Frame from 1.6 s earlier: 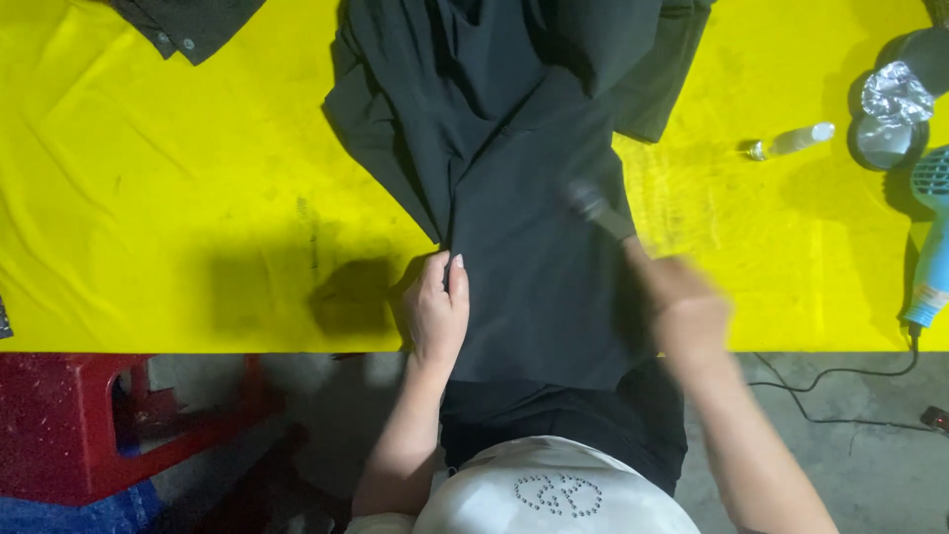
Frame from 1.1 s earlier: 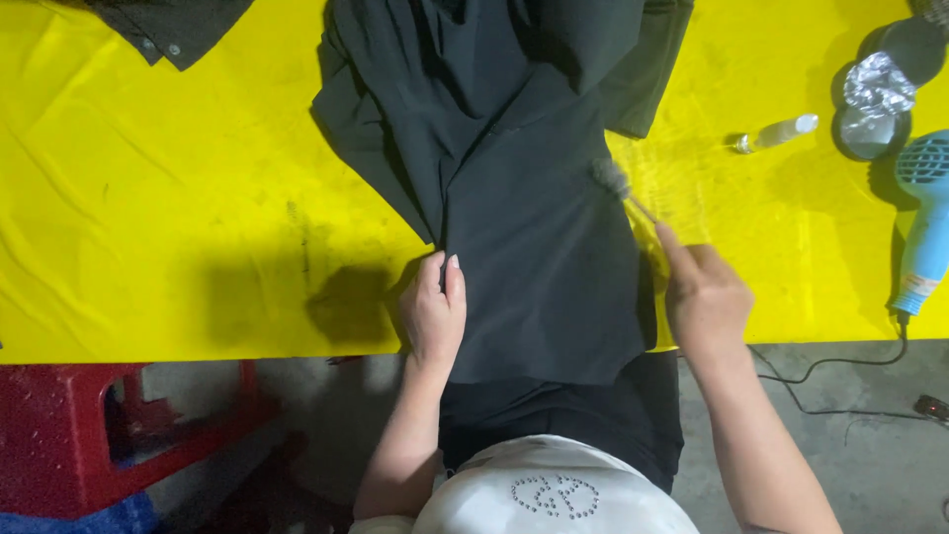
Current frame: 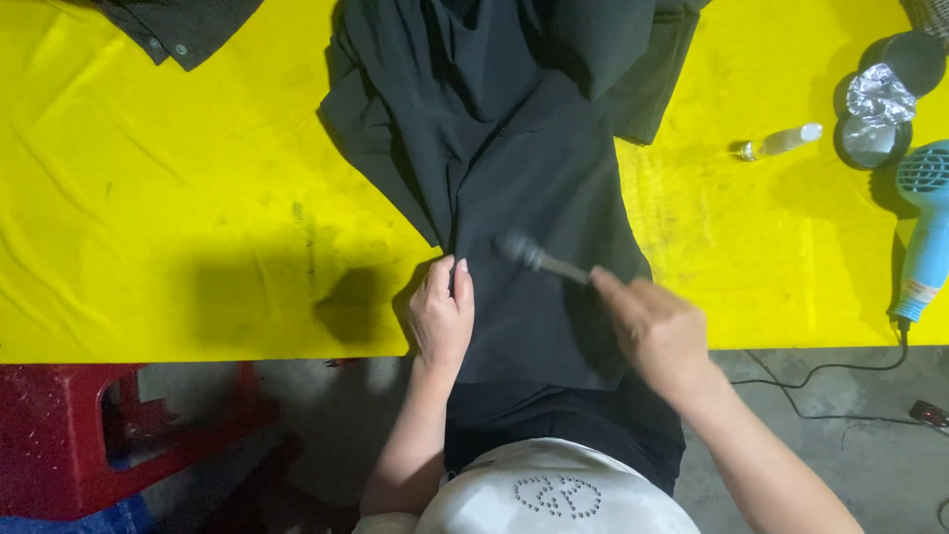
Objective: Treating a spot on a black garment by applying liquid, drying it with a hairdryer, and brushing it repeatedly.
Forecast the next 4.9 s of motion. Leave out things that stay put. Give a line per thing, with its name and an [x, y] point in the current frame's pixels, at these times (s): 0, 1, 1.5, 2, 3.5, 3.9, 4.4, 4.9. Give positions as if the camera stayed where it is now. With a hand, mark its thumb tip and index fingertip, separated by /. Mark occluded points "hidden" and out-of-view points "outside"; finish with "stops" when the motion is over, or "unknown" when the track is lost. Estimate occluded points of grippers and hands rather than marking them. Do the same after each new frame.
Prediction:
stick brush with dark padded head: [556, 266] [629, 253] [632, 213] [622, 202] [737, 175] stops
small clear spray bottle: [787, 139] [787, 139] [787, 139] [787, 139] [787, 139] [675, 186] [611, 224] [611, 179]
right hand: [626, 292]/[603, 279] [683, 291]/[659, 281] [667, 265]/[649, 245] [646, 266]/[634, 232] [761, 149]/[829, 115] [654, 207]/[677, 150] [586, 264]/[578, 240] [586, 201]/[570, 160]

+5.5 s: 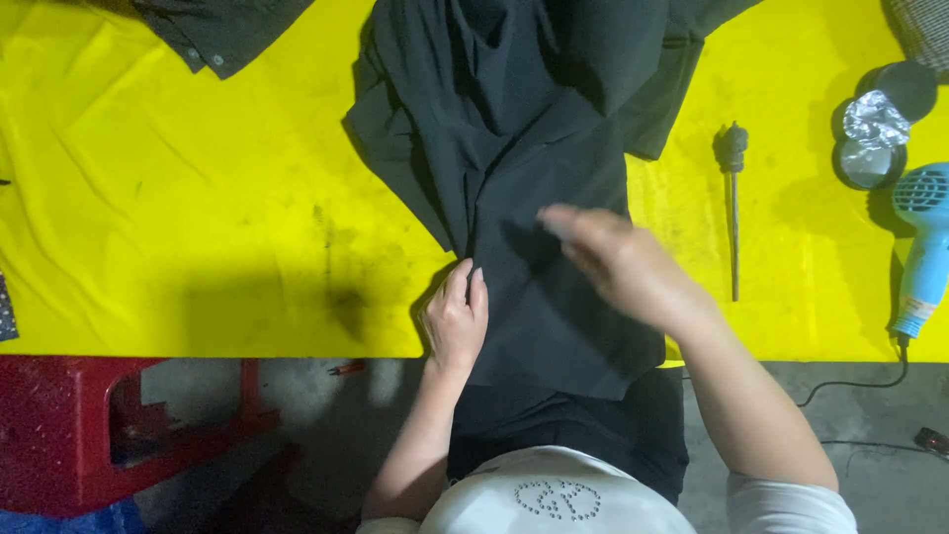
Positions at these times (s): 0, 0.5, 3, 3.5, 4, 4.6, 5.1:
stick brush with dark padded head: [734, 205] [734, 205] hidden [758, 214] [728, 224] stops
small clear spray bottle: [555, 223] [841, 144] [803, 156] [803, 156] [803, 156] [802, 154] [605, 213]
right hand: [570, 247]/[550, 211] [812, 143]/[862, 130] unknown

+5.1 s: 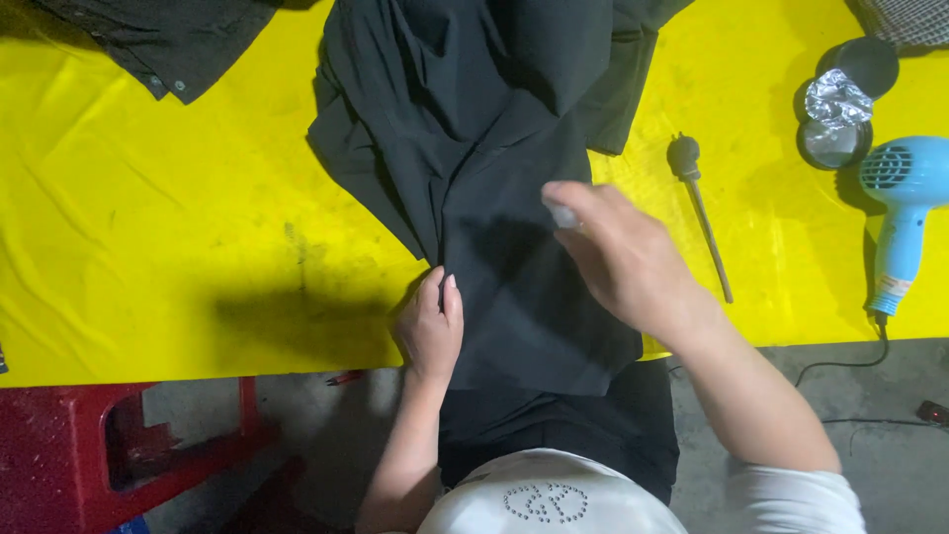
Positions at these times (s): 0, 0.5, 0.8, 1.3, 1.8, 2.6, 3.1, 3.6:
small clear spray bottle: [562, 212] [696, 143] [777, 125] [762, 138] stops
light blue hairdryer: [906, 200] [906, 200] [906, 200] [928, 182] [895, 233] [577, 278] [578, 263] [912, 245]
right hand: [552, 238]/[537, 195] [677, 159]/[699, 105] [759, 134]/[803, 99] [892, 214]/outside [916, 312]/[881, 307] [607, 326]/[597, 318] [605, 322]/[596, 282] [878, 275]/[892, 268]

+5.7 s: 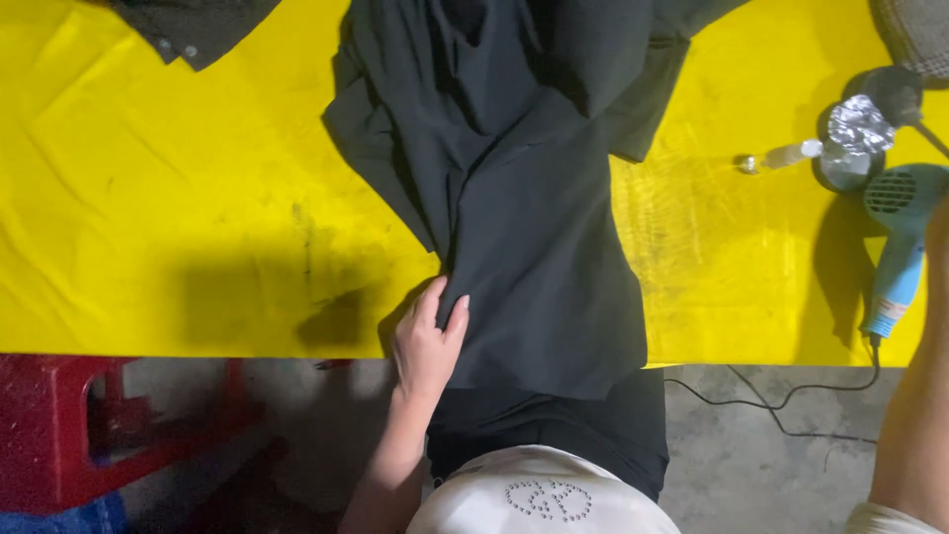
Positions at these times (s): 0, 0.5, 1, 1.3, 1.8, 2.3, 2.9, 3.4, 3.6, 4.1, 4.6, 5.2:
stick brush with dark padded head: hidden hidden [841, 241] [595, 287] [632, 234] [604, 231] [532, 196] [576, 198] [505, 259] [481, 250] [579, 226] [616, 246]
left hand: [471, 301]/[448, 277] [472, 303]/[451, 283] [461, 278]/[443, 256] [465, 257]/[455, 249] [451, 253]/[456, 252] [456, 256]/[456, 253] [449, 268]/[442, 258] [448, 270]/[439, 258] [449, 278]/[437, 264] [445, 284]/[438, 274] stops

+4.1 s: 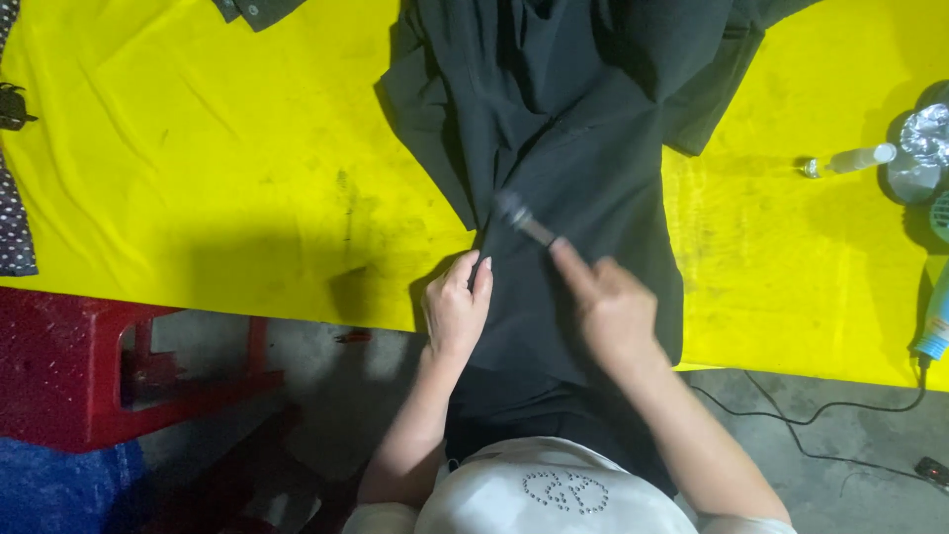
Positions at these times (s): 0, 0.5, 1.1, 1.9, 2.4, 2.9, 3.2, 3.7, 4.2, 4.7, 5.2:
stick brush with dark padded head: [534, 228] [638, 211] [676, 232] [692, 231] [676, 242] [547, 263] [601, 196] [578, 167] [625, 172] [651, 156] [640, 209]
right hand: [596, 272]/[569, 245] [676, 281]/[648, 243] [698, 301]/[682, 264] [717, 297]/[698, 262] [701, 314]/[680, 274] [609, 312]/[578, 287] [639, 263]/[611, 232] [632, 224]/[601, 195] [668, 236]/[641, 199] [686, 221]/[664, 190] [690, 266]/[666, 236]

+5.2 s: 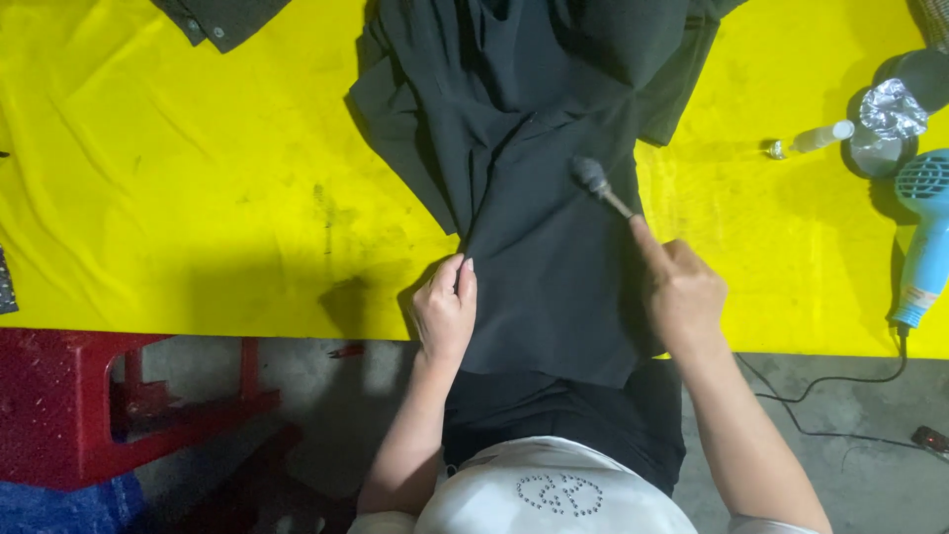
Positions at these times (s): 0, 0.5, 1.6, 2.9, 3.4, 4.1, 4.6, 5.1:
stick brush with dark padded head: [614, 200] [647, 197] [604, 168] [637, 226] [729, 182] [760, 145] [635, 209] [704, 175]
black garment: [528, 163] [526, 163] [526, 164] [549, 176] [566, 162] [573, 156] [587, 144] [574, 148]
left hand: [469, 263]/[466, 256] [469, 262]/[465, 255] [470, 262]/[466, 255] [563, 130]/[552, 88] [575, 10]/[567, 28] outside [556, 161]/[533, 119] [540, 181]/[533, 161]
right hand: [667, 252]/[641, 224] [688, 260]/[662, 223] [641, 232]/[621, 202] [643, 263]/[665, 238] [734, 229]/[754, 213] [765, 198]/[770, 189] [660, 269]/[660, 239] [718, 247]/[708, 203]

